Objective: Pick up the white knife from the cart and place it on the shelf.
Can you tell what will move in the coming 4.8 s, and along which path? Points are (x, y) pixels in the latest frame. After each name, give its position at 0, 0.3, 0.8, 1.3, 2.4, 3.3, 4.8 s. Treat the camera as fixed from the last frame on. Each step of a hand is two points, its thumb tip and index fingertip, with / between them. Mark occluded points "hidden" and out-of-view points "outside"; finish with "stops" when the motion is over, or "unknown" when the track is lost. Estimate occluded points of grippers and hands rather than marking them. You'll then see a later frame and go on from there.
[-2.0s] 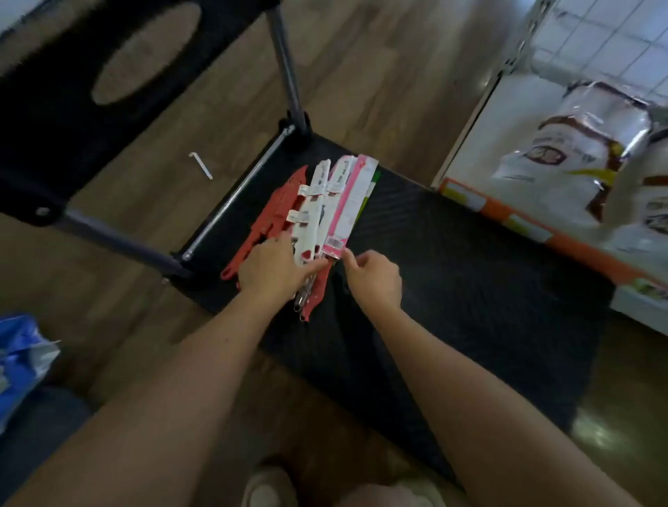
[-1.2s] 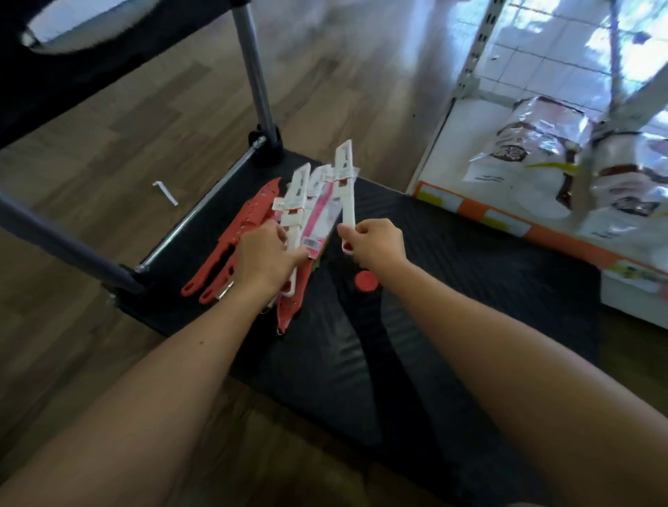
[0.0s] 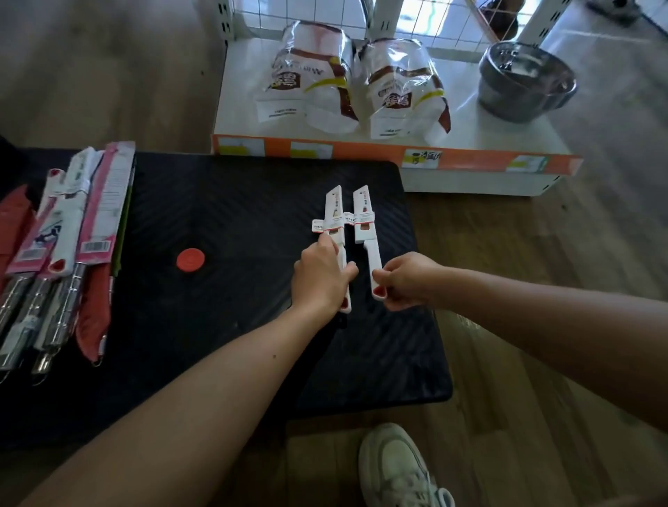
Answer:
white sheathed knife: (71, 209) (71, 209) (71, 209) (71, 209) (61, 210) (58, 214) (307, 210)
steel knife in pink packaging: (97, 246) (97, 246) (97, 246) (97, 246) (100, 246) (128, 233) (282, 247)
left hand: (353, 258)/(336, 249) (358, 269)/(343, 256) (339, 252)/(330, 243) (191, 251)/(167, 243) (78, 256)/(42, 251) (70, 254)/(75, 269) (305, 270)/(300, 268)
right hand: (369, 271)/(370, 282) (369, 281)/(377, 290) (353, 241)/(372, 253) (174, 243)/(201, 255) (33, 303)/(88, 298) (120, 276)/(132, 285) (281, 240)/(290, 257)

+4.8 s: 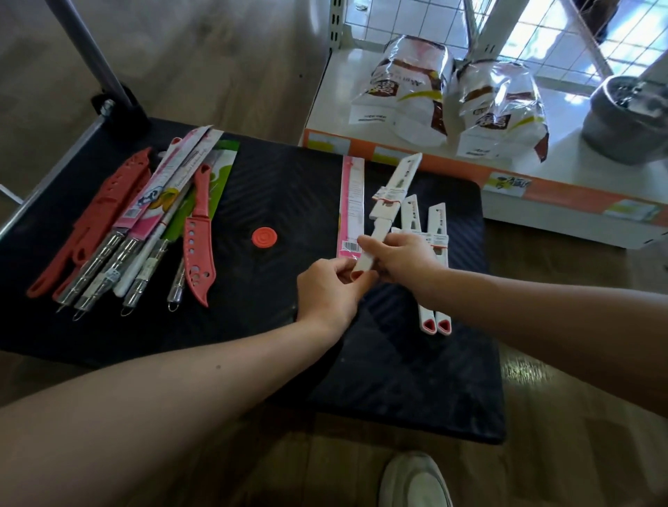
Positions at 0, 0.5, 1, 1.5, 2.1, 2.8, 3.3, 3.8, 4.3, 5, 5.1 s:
white sheathed knife: (388, 209) (426, 248) (422, 244) stops
steel knife in pink packaging: (132, 214) (132, 214) (132, 214) (132, 214) (132, 214) (132, 214) (132, 214) (132, 214) (128, 212) (140, 206) (151, 200)
red sheathed knife: (198, 235) (198, 235) (198, 235) (198, 235) (198, 235) (209, 232) (246, 204) (273, 246) (279, 247) stops
left hand: (373, 268)/(367, 266) (385, 279)/(378, 257) (320, 260)/(311, 238) (210, 231)/(196, 207) (152, 236)/(136, 205) (153, 230)/(147, 208) (162, 216)/(147, 196) (157, 236)/(120, 219) (151, 221)/(115, 218) (148, 205)/(144, 211) (160, 198)/(159, 205)
right hand: (355, 235)/(360, 253) (414, 266)/(423, 278) (373, 260)/(386, 238) (242, 243)/(248, 219) (223, 197)/(175, 182) (243, 218)/(242, 204) (255, 236)/(266, 231) (265, 259)/(271, 267) (270, 257)/(282, 265) (258, 270)/(281, 285) (258, 270)/(281, 284)

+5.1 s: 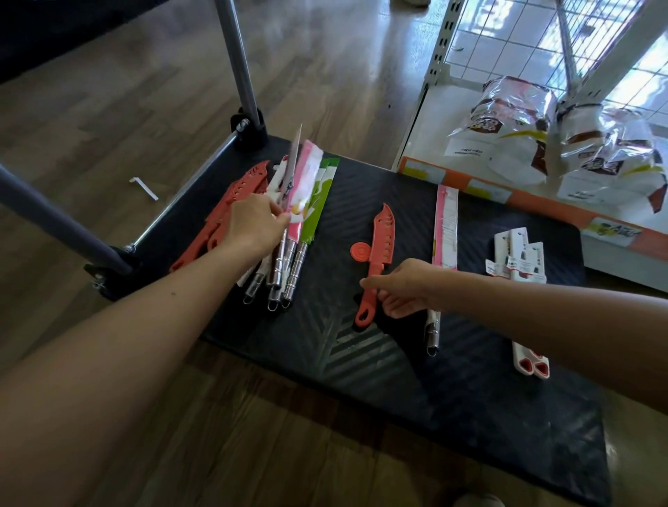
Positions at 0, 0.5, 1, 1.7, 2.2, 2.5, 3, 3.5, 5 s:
steel knife in pink packaging: (284, 207) (378, 215) (433, 235) (463, 269) stops
steel knife in pink packaging: (297, 217) (297, 217) (297, 217) (297, 217) (297, 217) (297, 217) (311, 225) (310, 212) (443, 250)
left hand: (290, 206)/(284, 211) (369, 217)/(377, 226) (413, 243)/(423, 248) (391, 246)/(382, 233) (325, 227)/(303, 209) (320, 243)/(288, 224) (317, 231)/(293, 224) (299, 208)/(300, 223) (393, 254)/(391, 228)
right hand: (359, 281)/(377, 298) (372, 254)/(367, 273) (403, 280)/(411, 293) (433, 301)/(451, 321) (392, 279)/(413, 300) (356, 283)/(376, 302) (350, 275)/(366, 297) (351, 258)/(362, 285) (429, 258)/(434, 278)

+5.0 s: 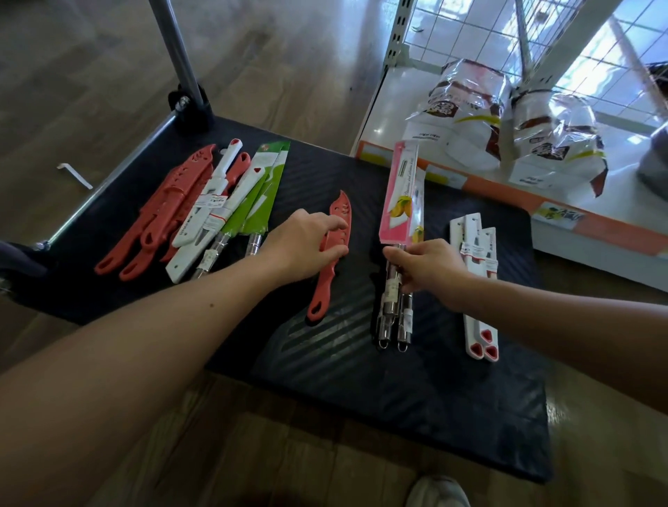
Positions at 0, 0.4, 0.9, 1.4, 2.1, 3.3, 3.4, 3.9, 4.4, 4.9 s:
steel knife in pink packaging: (396, 238) (397, 254) (390, 248) stops
steel knife in green packaging: (235, 220) (235, 220) (235, 220) (235, 220) (219, 222) (285, 217) (286, 218) (294, 230) stops
steel knife in green packaging: (259, 215) (259, 215) (259, 215) (259, 215) (259, 215) (259, 215) (259, 215) (259, 215) (265, 219) (283, 229)
left hand: (347, 244)/(345, 216) (341, 249)/(338, 214) (274, 229)/(263, 193) (257, 235)/(243, 205) (227, 257)/(206, 248) (290, 242)/(272, 264) (293, 247)/(270, 263) (288, 245)/(262, 222) (264, 256)/(260, 228) (285, 265)/(277, 241)
right hand: (383, 247)/(389, 266) (390, 262)/(415, 288) (358, 263)/(384, 284) (284, 258)/(294, 262) (266, 264)/(273, 254) (295, 236)/(290, 242) (295, 238)/(291, 244) (298, 236)/(296, 242) (301, 240)/(299, 248) (293, 246)/(291, 255)

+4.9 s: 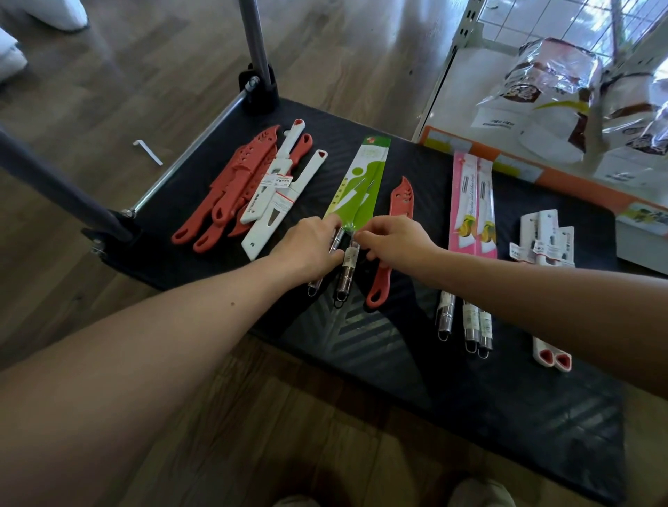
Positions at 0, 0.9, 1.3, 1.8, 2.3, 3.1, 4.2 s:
white sheathed knife: (283, 205) (283, 205) (283, 205) (284, 205) (292, 209) (364, 206) (508, 203)
white sheathed knife: (273, 175) (273, 175) (273, 175) (275, 178) (280, 188) (338, 199) (446, 202)
left hand: (345, 250)/(338, 225) (260, 203)/(247, 184) (274, 171)/(275, 151) (275, 148)/(306, 135) (251, 174)/(277, 168) (307, 175)/(319, 163) (446, 210)/(422, 232)
right hand: (356, 231)/(353, 239) (307, 213)/(303, 202) (318, 180)/(303, 166) (319, 170)/(296, 151) (325, 180)/(301, 170) (418, 211)/(407, 196) (488, 230)/(498, 244)

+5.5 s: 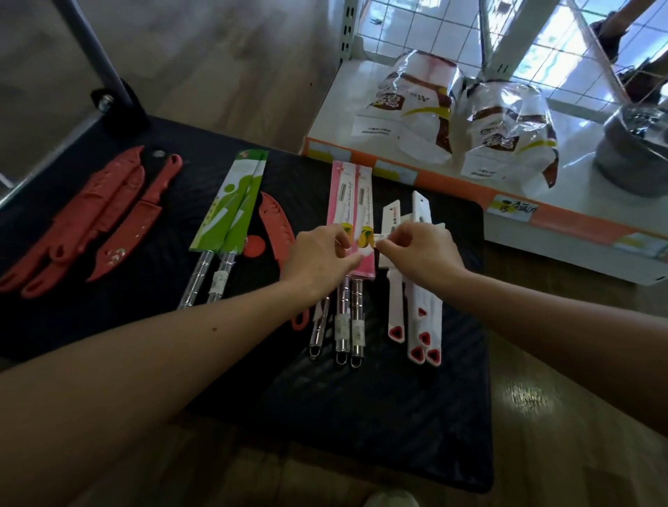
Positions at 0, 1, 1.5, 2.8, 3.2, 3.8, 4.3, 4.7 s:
red sheathed knife: (138, 218) (138, 218) (138, 218) (156, 212) (184, 209) (281, 204) (304, 246) (301, 265)
red sheathed knife: (94, 204) (94, 204) (94, 204) (89, 206) (111, 184) (211, 192) (274, 240) (261, 243)
left hand: (364, 249)/(351, 245) (290, 279)/(289, 253) (137, 252)/(133, 232) (85, 210)/(77, 205) (107, 197)/(97, 191) (210, 200)/(205, 208) (276, 250)/(259, 244) (278, 250)/(256, 237)
right hand: (375, 235)/(382, 244) (298, 248)/(305, 244) (190, 228)/(199, 224) (181, 191)/(164, 180) (224, 209)/(208, 192) (275, 209)/(287, 226) (290, 254)/(299, 267) (290, 240)/(298, 244)

